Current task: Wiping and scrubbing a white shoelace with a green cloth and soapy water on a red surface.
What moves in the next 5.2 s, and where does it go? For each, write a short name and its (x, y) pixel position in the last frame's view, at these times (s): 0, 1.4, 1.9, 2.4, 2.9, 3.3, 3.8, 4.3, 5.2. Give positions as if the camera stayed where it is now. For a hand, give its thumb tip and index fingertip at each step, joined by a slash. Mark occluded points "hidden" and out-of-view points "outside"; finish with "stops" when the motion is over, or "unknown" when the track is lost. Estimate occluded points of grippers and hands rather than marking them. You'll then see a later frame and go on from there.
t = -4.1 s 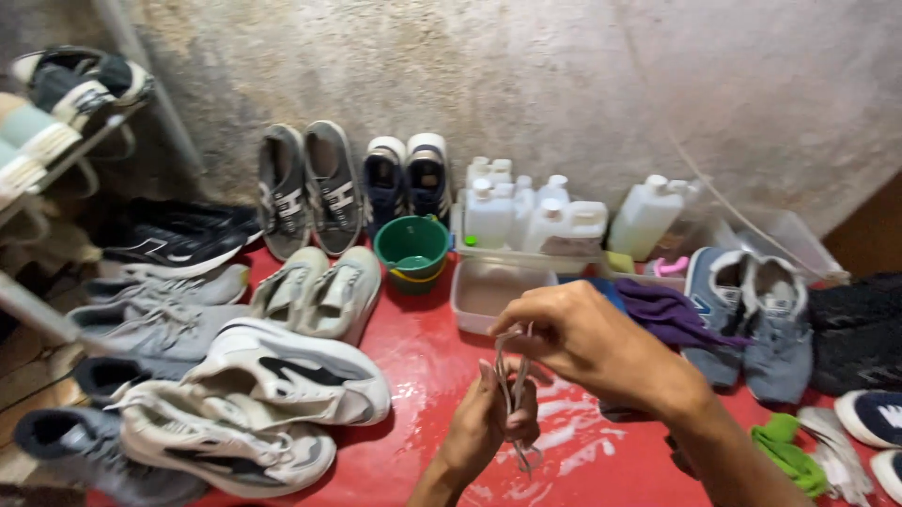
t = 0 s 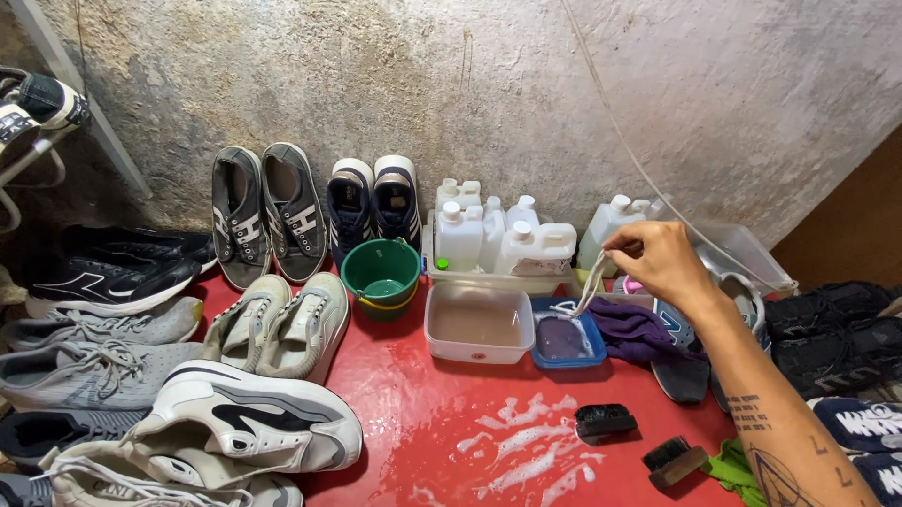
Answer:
white shoelace: (591, 286) (546, 420) (501, 451) (501, 451) (489, 458) (483, 464) (503, 432) (507, 426) (486, 457)
black scrub brush: (606, 422) (606, 422) (606, 422) (605, 422) (589, 408) (510, 444) (470, 448) (476, 450) (508, 416)
right hand: (616, 249)/(605, 246) (573, 386)/(570, 382) outside (586, 434)/(624, 407) (570, 422)/(612, 384) (506, 457)/(499, 415) (467, 480)/(466, 449) (486, 476)/(478, 449) (510, 444)/(504, 421)

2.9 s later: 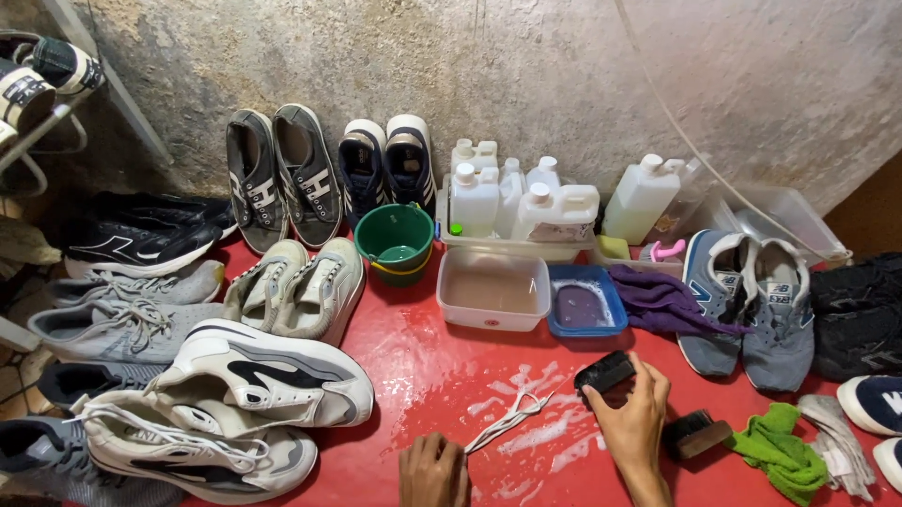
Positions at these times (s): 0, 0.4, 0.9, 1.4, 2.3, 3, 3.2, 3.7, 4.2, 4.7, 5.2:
white shoelace: (505, 421) (498, 426) (518, 397) (522, 391) (501, 420) (516, 398) (508, 410) (507, 409) (506, 415) (504, 420) (487, 417)
black scrub brush: (606, 375) (517, 406) (478, 409) (484, 411) (519, 379) (506, 414) (554, 377) (549, 379) (545, 379) (536, 386) (514, 406)
left hand: (466, 462)/(460, 453) (486, 445)/(484, 439) (475, 443)/(465, 446) (479, 442)/(467, 449) (480, 442)/(468, 449) (479, 443)/(468, 450) (478, 443)/(469, 449) (479, 444)/(470, 451) (479, 444)/(471, 451) (479, 443)/(470, 452) (458, 418)/(456, 415)
right hand: (589, 390)/(635, 353) (520, 421)/(514, 380) (481, 441)/(480, 411) (500, 437)/(493, 412) (526, 408)/(519, 385) (505, 437)/(497, 410) (547, 400)/(543, 374) (541, 400)/(538, 377) (538, 399)/(536, 375) (534, 407)/(530, 382) (512, 431)/(506, 398)

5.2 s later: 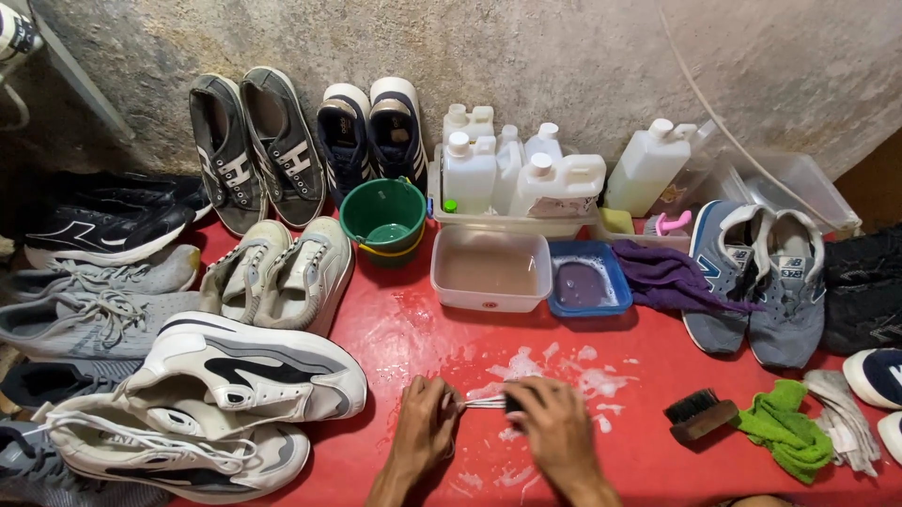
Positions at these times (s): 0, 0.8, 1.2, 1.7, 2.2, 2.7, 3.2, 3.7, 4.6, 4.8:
white shoelace: (485, 403) (509, 400) (480, 405) (470, 403) (496, 405) (505, 405) (496, 407) (472, 402) (510, 405) (472, 403)
black scrub brush: (516, 401) (583, 393) (504, 395) (485, 404) (538, 410) (564, 418) (534, 423) (489, 409) (571, 393) (488, 401)
right hand: (512, 416)/(505, 383) (574, 398)/(569, 370) (501, 403)/(498, 375) (486, 415)/(481, 385) (530, 416)/(527, 388) (555, 426)/(551, 396) (529, 437)/(527, 398) (493, 421)/(485, 387) (562, 402)/(564, 373) (488, 411)/(483, 379)

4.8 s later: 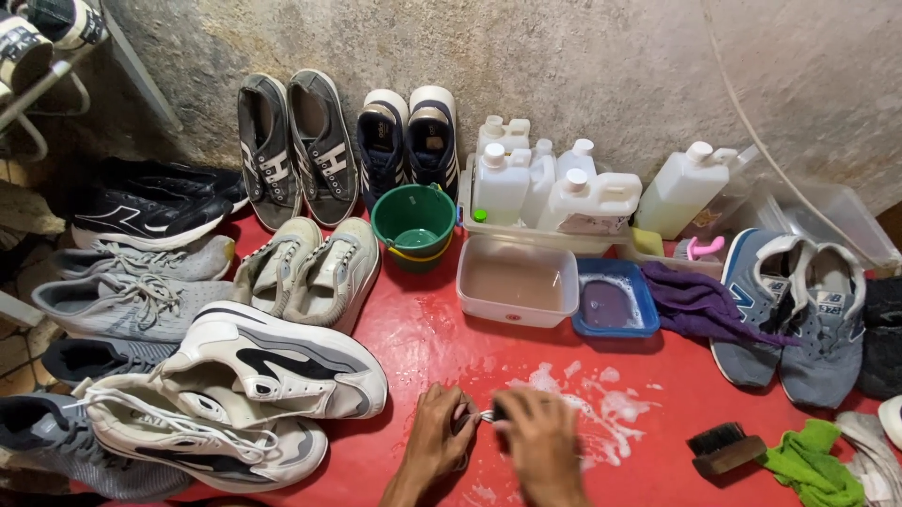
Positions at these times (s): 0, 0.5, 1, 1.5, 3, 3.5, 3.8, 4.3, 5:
white shoelace: (486, 415) (505, 423) (521, 422) (522, 426) (511, 416) (518, 415) (557, 415) (513, 415) (507, 415)
black scrub brush: (503, 415) (536, 412) (578, 411) (574, 429) (557, 413) (570, 419) (489, 413) (560, 406) (542, 403)
right hand: (502, 426)/(499, 393) (529, 422)/(528, 388) (569, 419)/(569, 389) (562, 437)/(564, 408) (547, 422)/(553, 389) (556, 424)/(569, 398) (484, 417)/(497, 389) (545, 406)/(557, 379) (529, 403)/(537, 377)

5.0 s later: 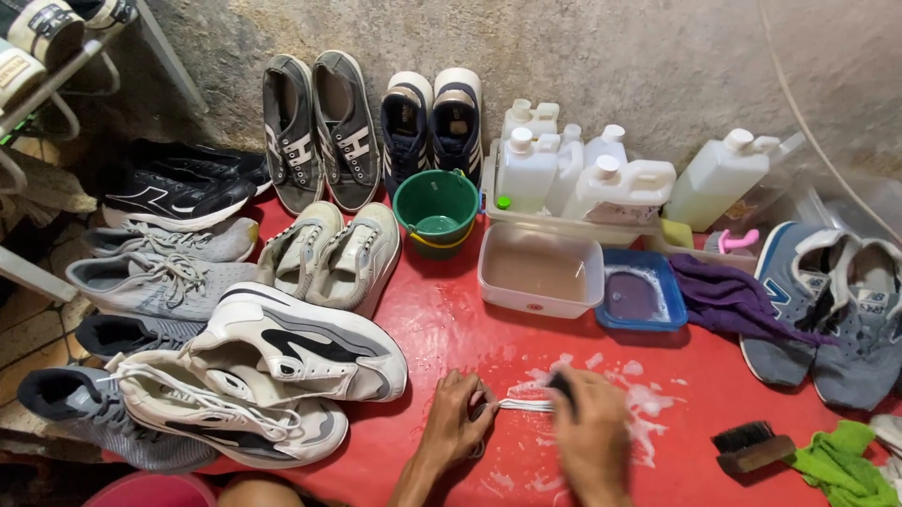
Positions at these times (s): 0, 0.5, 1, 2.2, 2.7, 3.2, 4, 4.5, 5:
white shoelace: (526, 404) (545, 407) (530, 405) (546, 405) (535, 412) (500, 409) (535, 409) (574, 405) (515, 408)
black scrub brush: (562, 393) (610, 406) (574, 413) (624, 393) (588, 406) (517, 410) (585, 416) (511, 419) (545, 399)
right hand: (550, 393)/(557, 367) (593, 406)/(607, 381) (559, 419)/(568, 390) (604, 396)/(614, 368) (577, 413)/(588, 382) (512, 422)/(516, 387) (579, 426)/(582, 395) (509, 431)/(508, 398) (542, 409)/(539, 378)

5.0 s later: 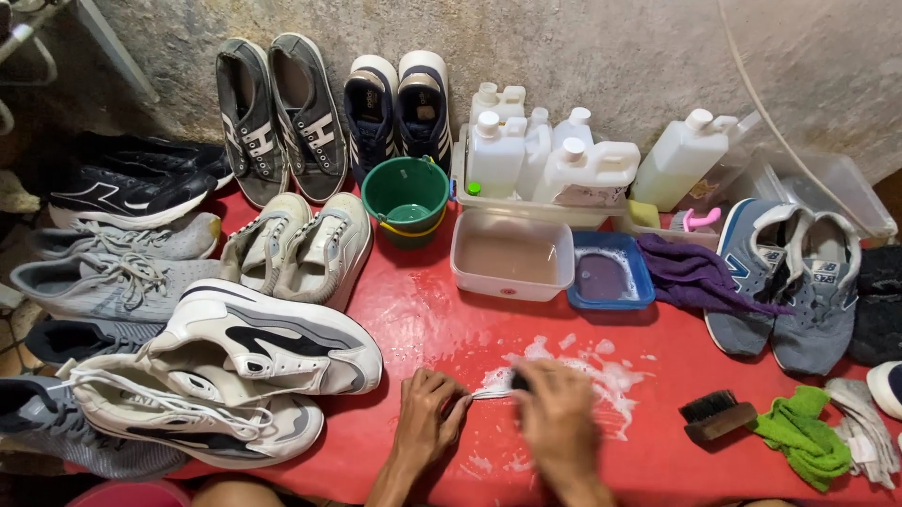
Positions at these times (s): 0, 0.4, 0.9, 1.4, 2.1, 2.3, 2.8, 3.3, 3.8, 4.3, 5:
white shoelace: (492, 394) (519, 391) (487, 397) (479, 397) (561, 400) (498, 396) (480, 397) (517, 400) (514, 398) (483, 400) (487, 397)
black scrub brush: (521, 383) (575, 391) (512, 397) (483, 387) (481, 391) (535, 396) (488, 379) (575, 390) (566, 401) (502, 403) (512, 403)
right hand: (519, 394)/(515, 363) (562, 397)/(573, 370) (507, 406)/(511, 376) (485, 397)/(483, 364) (483, 398)/(486, 369) (527, 408)/(531, 377) (488, 390)/(488, 359) (563, 399)/(568, 370) (554, 412)/(560, 381) (497, 413)/(501, 382) (505, 416)/(509, 384)

